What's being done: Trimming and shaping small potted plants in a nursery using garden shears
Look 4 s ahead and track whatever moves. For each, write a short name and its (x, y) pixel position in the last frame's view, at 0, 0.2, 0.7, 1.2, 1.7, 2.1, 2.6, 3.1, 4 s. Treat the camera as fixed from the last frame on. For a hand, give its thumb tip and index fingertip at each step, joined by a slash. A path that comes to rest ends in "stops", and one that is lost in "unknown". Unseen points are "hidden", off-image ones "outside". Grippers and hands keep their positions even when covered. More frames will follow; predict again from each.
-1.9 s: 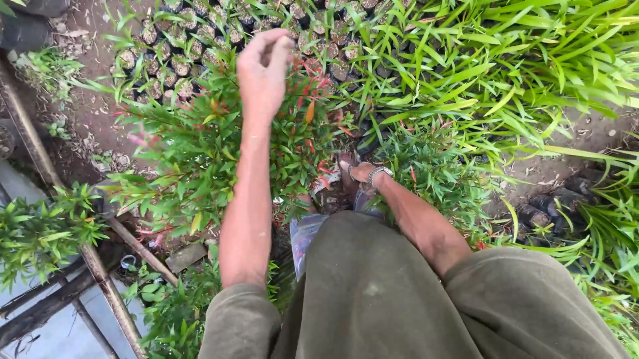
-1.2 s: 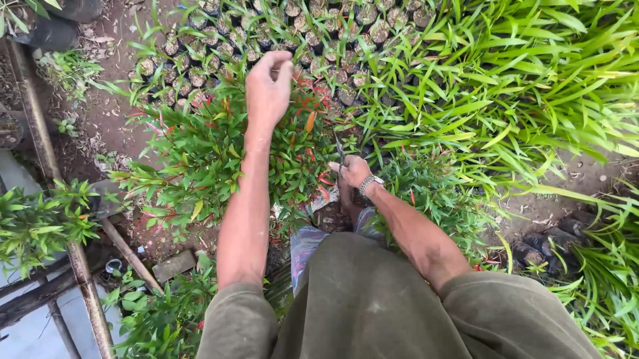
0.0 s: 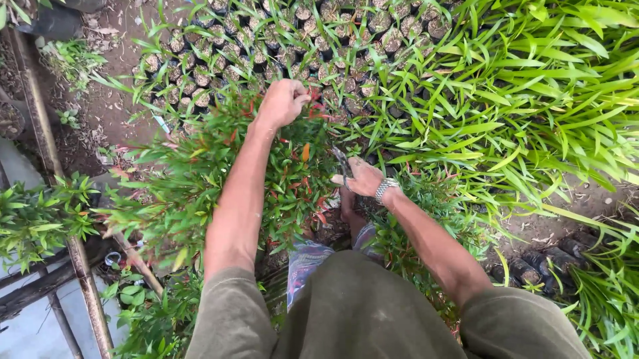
black garden shears: (343, 164) (324, 148) (345, 165) (326, 141) (328, 125) (312, 130) (299, 137) (344, 155) (315, 147)
left hand: (311, 105)/(311, 106) (314, 110)/(315, 111) (287, 78)/(288, 64) (316, 110)/(317, 106) (320, 70)/(316, 66) (261, 128)/(257, 101) (253, 111)/(252, 116) (292, 150)/(277, 131) (118, 154)/(135, 143)
right hand: (335, 180)/(350, 172) (328, 176)/(335, 163) (334, 175)/(343, 169) (310, 145)/(332, 145) (316, 144)/(336, 141) (323, 151)/(321, 128) (306, 147)/(303, 137) (337, 182)/(349, 154) (320, 180)/(323, 137)

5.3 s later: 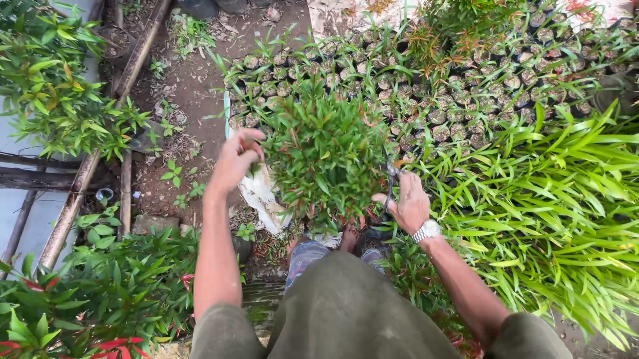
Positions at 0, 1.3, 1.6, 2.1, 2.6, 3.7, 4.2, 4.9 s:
black garden shears: (390, 177) (330, 178) (331, 191) (289, 202) (282, 150) (264, 188) (250, 162) (257, 138)
left hand: (260, 155)/(260, 137) (312, 171)/(311, 173) (209, 172)/(207, 176) (298, 159)/(279, 98) (273, 113)/(271, 111) (224, 137)/(220, 127) (261, 68)/(268, 69) (272, 115)/(282, 107)
right hand: (373, 195)/(398, 178) (310, 200)/(335, 196) (310, 218)/(330, 205) (284, 224)/(280, 216) (273, 166)/(271, 161) (247, 211)/(256, 216) (236, 173)/(243, 176) (247, 135)/(246, 137)

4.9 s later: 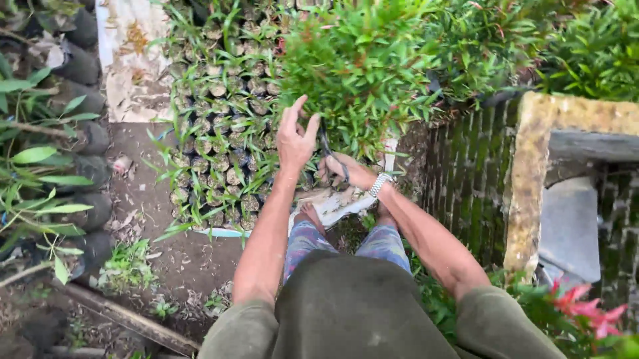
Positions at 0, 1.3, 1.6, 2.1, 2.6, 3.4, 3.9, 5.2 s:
black garden shears: (327, 150) hidden hidden hidden (473, 108) (465, 59) (468, 80) (318, 149)
left hand: (315, 115)/(307, 103) (424, 116)/(429, 95) (425, 107)/(424, 109) (447, 109)/(442, 118) (500, 55)/(469, 24) (489, 15)/(488, 16) (455, 62)/(452, 64) (287, 107)/(279, 107)
right hand: (326, 156)/(319, 167) (390, 172)/(401, 154) (385, 157)/(395, 143) (388, 174)/(396, 162) (476, 113)/(456, 121) (467, 61)/(450, 62) (461, 94)/(457, 94) (319, 158)/(317, 169)

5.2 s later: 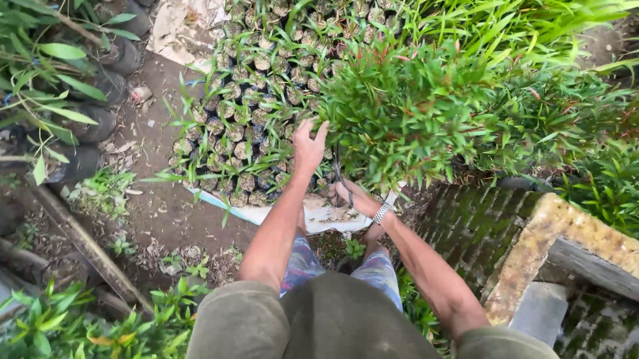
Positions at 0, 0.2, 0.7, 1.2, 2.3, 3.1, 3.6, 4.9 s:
black garden shears: (337, 172) (327, 153) (328, 153) (333, 144) (335, 139) (253, 224) (311, 193) (297, 207)
left hand: (326, 121)/(318, 117) (322, 121)/(320, 123) (323, 115)/(324, 119) (326, 97)/(327, 80) (278, 46)/(286, 72) (207, 202)/(208, 198) (292, 152)/(287, 143) (243, 223)/(243, 226)
right hand: (335, 181)/(328, 188) (322, 162)/(319, 160) (316, 156)/(318, 153) (324, 154)/(320, 153) (315, 150)/(322, 142) (237, 231)/(241, 245) (304, 197)/(307, 206) (279, 214)/(293, 230)

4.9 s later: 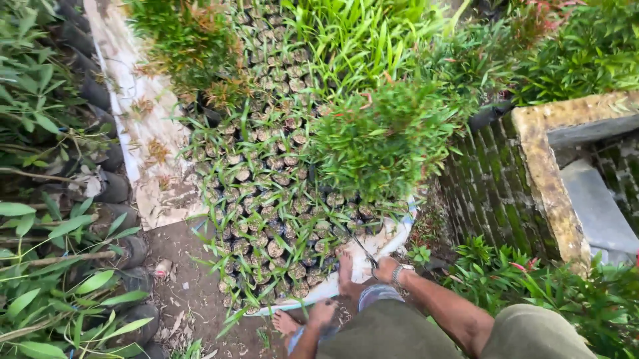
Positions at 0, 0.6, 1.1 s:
black garden shears: (367, 255) (308, 289) (201, 322)
left hand: (338, 300)/(339, 303) (288, 339)/(290, 333) (245, 354)/(241, 354)
right hand: (360, 271)/(379, 275) (311, 298)/(317, 300) (205, 335)/(225, 330)

